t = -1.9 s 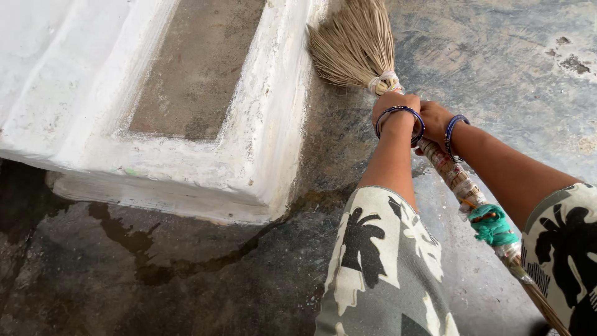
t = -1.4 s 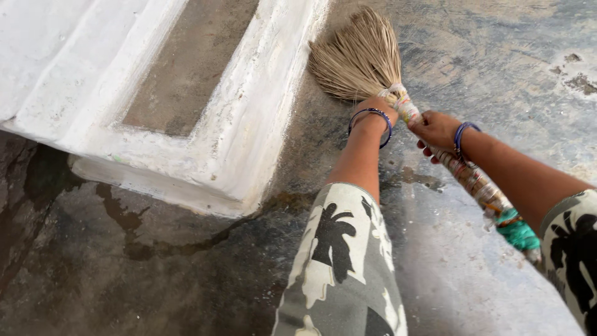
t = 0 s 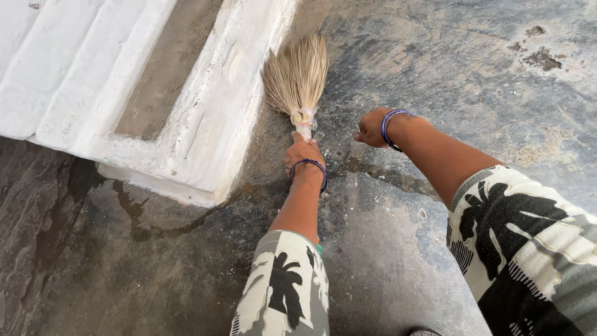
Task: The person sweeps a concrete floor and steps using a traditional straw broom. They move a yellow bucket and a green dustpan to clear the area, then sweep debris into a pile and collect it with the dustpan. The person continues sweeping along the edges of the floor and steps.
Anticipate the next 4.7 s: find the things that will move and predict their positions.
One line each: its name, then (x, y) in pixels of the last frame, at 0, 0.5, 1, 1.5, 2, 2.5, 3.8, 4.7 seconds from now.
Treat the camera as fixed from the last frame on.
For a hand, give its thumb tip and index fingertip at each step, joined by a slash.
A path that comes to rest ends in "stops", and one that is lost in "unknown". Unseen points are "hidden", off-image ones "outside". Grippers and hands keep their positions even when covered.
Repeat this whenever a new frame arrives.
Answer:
straw broom with wrapped handle: (303, 126) (314, 81) (373, 59) (372, 68) (318, 119) (361, 79) (340, 138) (386, 90)
left hand: (312, 140)/(292, 131) (318, 102)/(305, 93) (359, 79)/(357, 61) (360, 81)/(355, 78) (319, 131)/(310, 130) (383, 130)/(354, 114) (298, 157)/(297, 145) (321, 145)/(323, 126)
right hand: (354, 137)/(374, 143) (361, 112)/(367, 112) (367, 112)/(370, 114) (366, 78)/(365, 111) (347, 99)/(355, 123) (354, 100)/(358, 102) (337, 149)/(349, 160) (383, 106)/(401, 116)

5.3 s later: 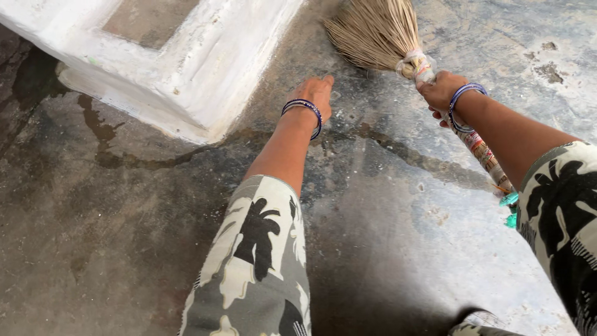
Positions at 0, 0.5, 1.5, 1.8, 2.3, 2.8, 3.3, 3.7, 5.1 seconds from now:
straw broom with wrapped handle: (422, 72) (439, 77) (414, 83) (371, 32) (212, 56) (211, 23) outside outside outside
left hand: (314, 105)/(329, 79) (378, 87)/(396, 68) (286, 121)/(294, 114) (290, 67)/(286, 62) (202, 62)/(214, 70) (213, 34)/(224, 42) outside outside (346, 27)/(341, 11)
right hand: (416, 84)/(428, 96) (433, 86)/(441, 101) (408, 90)/(417, 111) (375, 51)/(373, 65) (219, 66)/(220, 78) (221, 30)/(227, 43) outside outside (330, 14)/(343, 10)

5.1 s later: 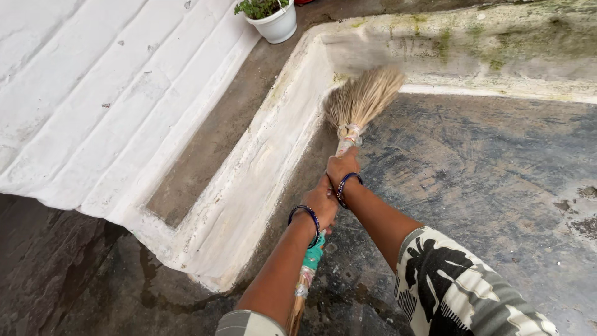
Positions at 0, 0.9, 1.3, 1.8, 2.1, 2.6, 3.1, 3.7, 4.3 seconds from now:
straw broom with wrapped handle: (347, 143) (408, 150) (364, 174) (382, 200) (424, 187) (461, 197) (417, 180) (441, 184) (520, 194)
left hand: (333, 197)/(332, 176) (327, 208)/(329, 188) (327, 192)/(323, 173) (342, 187)/(326, 171) (341, 188)/(329, 169) (363, 191)/(350, 174) (352, 192)/(338, 176) (370, 190)/(360, 169) (405, 196)/(398, 166)
right hand: (334, 161)/(348, 153) (393, 163)/(410, 163) (360, 187)/(372, 187) (381, 211)/(400, 222) (415, 198)/(440, 214) (450, 208)/(480, 227) (410, 194)/(439, 214) (435, 197)/(454, 208) (511, 201)/(522, 218)

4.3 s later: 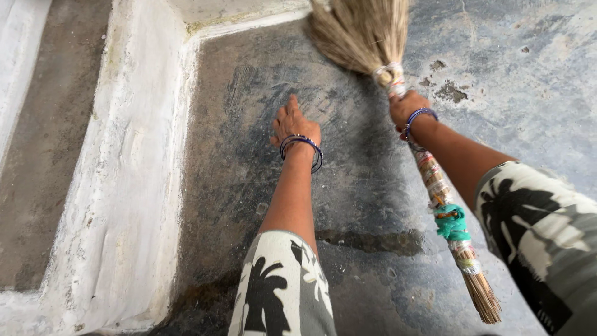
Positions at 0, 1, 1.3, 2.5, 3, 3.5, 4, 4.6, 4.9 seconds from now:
straw broom with wrapped handle: (394, 84) (472, 150) (478, 109) (369, 68) outside outside outside outside outside
left hand: (307, 124)/(290, 97) (347, 132)/(343, 135) (346, 128)/(342, 133) (307, 76)/(302, 69) outside outside outside outside outside
right hand: (390, 92)/(401, 105) (486, 150)/(495, 159) (480, 117)/(494, 133) (373, 88)/(385, 82) outside outside outside outside outside

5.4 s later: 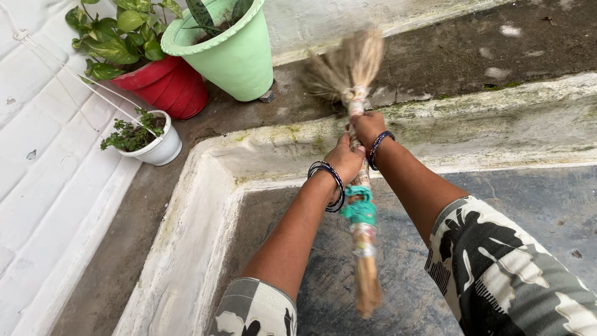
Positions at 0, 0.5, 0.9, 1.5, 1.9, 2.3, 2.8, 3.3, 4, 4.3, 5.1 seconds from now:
straw broom with wrapped handle: (355, 105) (324, 126) (359, 110) (372, 160) (437, 181) (383, 254) (523, 261) outside outside outside outside
left hand: (367, 146)/(353, 132) (343, 182)/(326, 168) (298, 208)/(301, 198) (317, 215)/(322, 201) (367, 234)/(372, 218) (369, 265)/(380, 248) (423, 274)/(427, 274) (479, 289)/(479, 296) outside outside outside
right hand: (352, 115)/(350, 117) (325, 136)/(328, 138) (349, 126)/(355, 127) (371, 178)/(384, 176) (425, 210)/(452, 203) (392, 274)/(402, 261) (531, 293)/(547, 279) outside outside outside outside

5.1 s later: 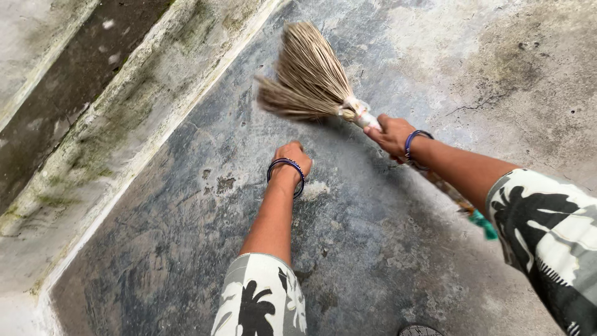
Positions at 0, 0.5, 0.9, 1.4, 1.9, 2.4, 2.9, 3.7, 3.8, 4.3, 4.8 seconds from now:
straw broom with wrapped handle: (362, 117) (261, 135) (316, 93) (374, 82) (346, 109) (366, 113) (384, 56) outside outside outside (89, 25)
left hand: (300, 157)/(300, 149) (251, 158)/(240, 141) (274, 146)/(265, 125) (294, 137)/(285, 112) (298, 141)/(288, 116) (340, 114)/(336, 98) (302, 82)/(301, 78) outside outside outside (93, 10)/(101, 13)
right hand: (367, 133)/(374, 136) (268, 146)/(277, 143) (317, 109)/(328, 112) (373, 97)/(384, 98) (353, 123)/(359, 124) (376, 123)/(386, 124) (383, 77)/(397, 81) outside outside outside (114, 15)/(116, 20)

